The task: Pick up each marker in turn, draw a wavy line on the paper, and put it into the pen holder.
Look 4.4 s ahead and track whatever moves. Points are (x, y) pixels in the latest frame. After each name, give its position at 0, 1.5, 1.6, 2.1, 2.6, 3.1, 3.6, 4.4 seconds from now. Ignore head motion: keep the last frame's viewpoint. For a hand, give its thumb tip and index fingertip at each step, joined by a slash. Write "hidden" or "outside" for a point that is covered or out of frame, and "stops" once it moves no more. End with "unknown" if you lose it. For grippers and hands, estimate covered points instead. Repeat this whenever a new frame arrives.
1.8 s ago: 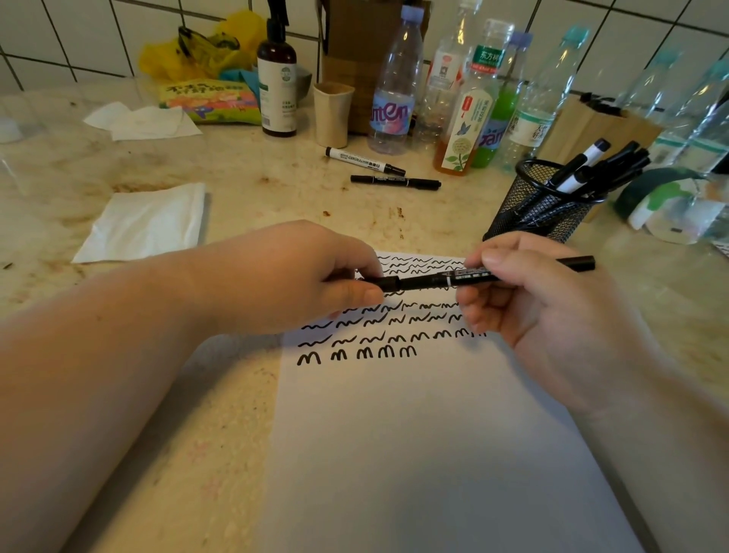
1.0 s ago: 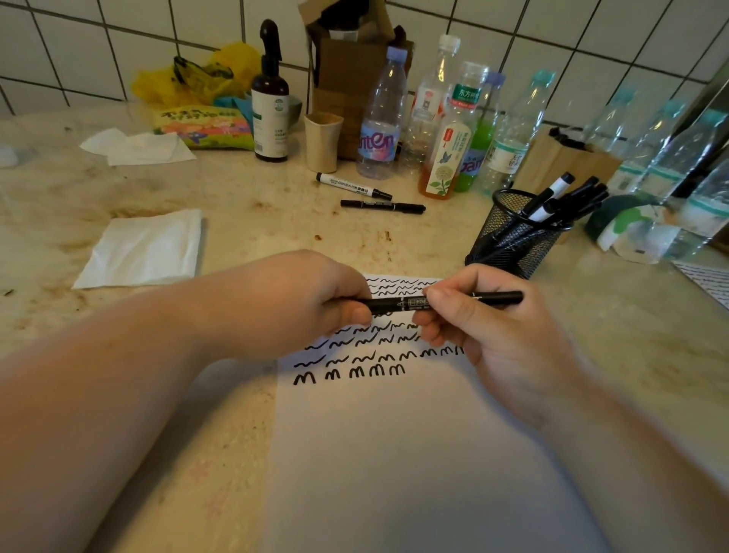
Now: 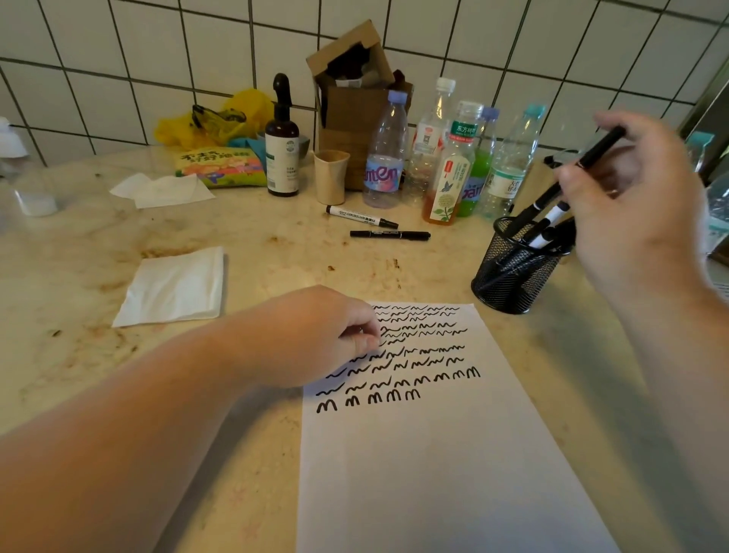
black marker: (390, 235) (387, 235) (392, 241) (441, 264) (471, 327) (524, 325) (501, 344) (506, 341)
left hand: (382, 340)/(384, 344) (383, 334)/(384, 339) (385, 334)/(385, 339) (382, 336)/(383, 342) (420, 342)/(415, 339) (394, 294)/(378, 333) (387, 337)/(364, 349) (385, 338)/(362, 350)
right hand: (565, 164)/(591, 109) (401, 237)/(388, 222) (403, 241)/(393, 226) (419, 259)/(429, 283) (437, 330)/(435, 328) (502, 319)/(500, 331) (464, 343)/(461, 365) (469, 341)/(464, 358)

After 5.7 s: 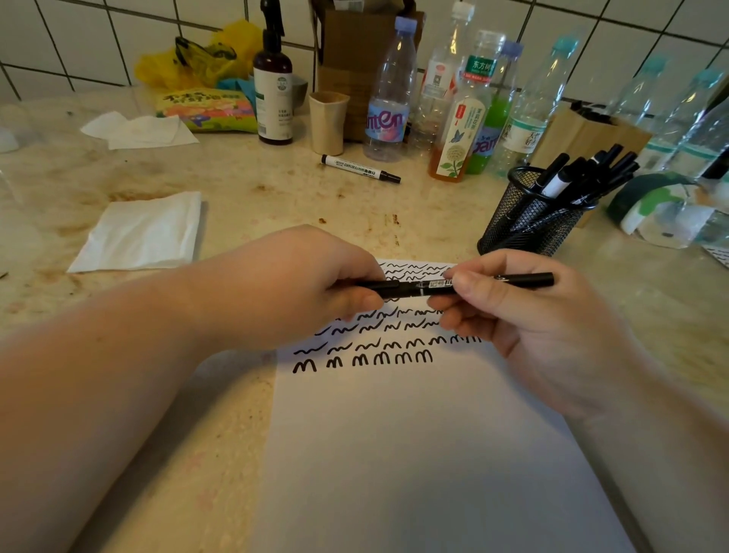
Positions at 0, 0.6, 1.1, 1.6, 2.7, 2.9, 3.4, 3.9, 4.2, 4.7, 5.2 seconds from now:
black marker: (453, 286) (441, 292) (547, 185) (594, 128) hidden hidden hidden hidden hidden hidden hidden
white marker with black cap: (361, 169) (361, 169) (361, 169) (361, 169) (359, 169) (364, 178) (450, 211) (487, 282) (504, 301) (526, 288) (513, 307)
left hand: (388, 296)/(379, 312) (384, 304)/(372, 313) (376, 299)/(382, 298) (382, 303)/(385, 299) (390, 301)/(390, 304) (388, 299)/(386, 302) (385, 302)/(380, 310) (416, 292)/(405, 308) (422, 311)/(375, 344) (383, 260)/(357, 292) (383, 296)/(347, 312)
right hand: (463, 284)/(446, 279) (437, 285)/(436, 287) (548, 189)/(539, 175) (575, 113)/(580, 133) (374, 187)/(373, 172) (372, 190)/(373, 185) (424, 215)/(421, 239) (484, 245)/(436, 263) (499, 280)/(453, 285) (489, 270)/(479, 304) (470, 310)/(468, 330)

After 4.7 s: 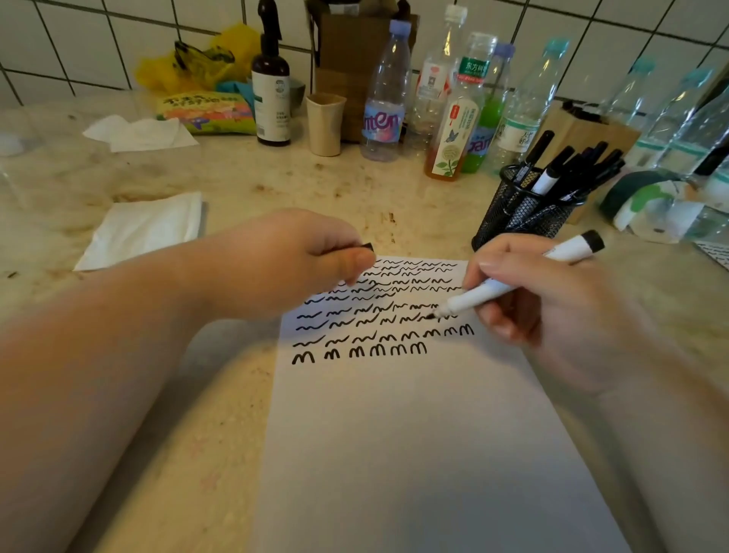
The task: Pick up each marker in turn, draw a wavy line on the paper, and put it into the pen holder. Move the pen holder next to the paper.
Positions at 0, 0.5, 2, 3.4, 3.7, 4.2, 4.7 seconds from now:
white marker with black cap: (513, 279) (501, 298) (489, 266) (459, 244) (606, 142) (584, 131) hidden
left hand: (378, 256)/(353, 287) (378, 290)/(344, 306) (375, 288)/(378, 296) (385, 264)/(390, 266) (385, 278)/(384, 277) (382, 279)/(380, 284) (377, 281)/(375, 285)
right hand: (479, 264)/(470, 296) (462, 303)/(460, 322) (490, 250)/(448, 263) (484, 243)/(475, 243) (616, 145)/(605, 142) (566, 108)/(567, 125) (546, 220)/(581, 198)

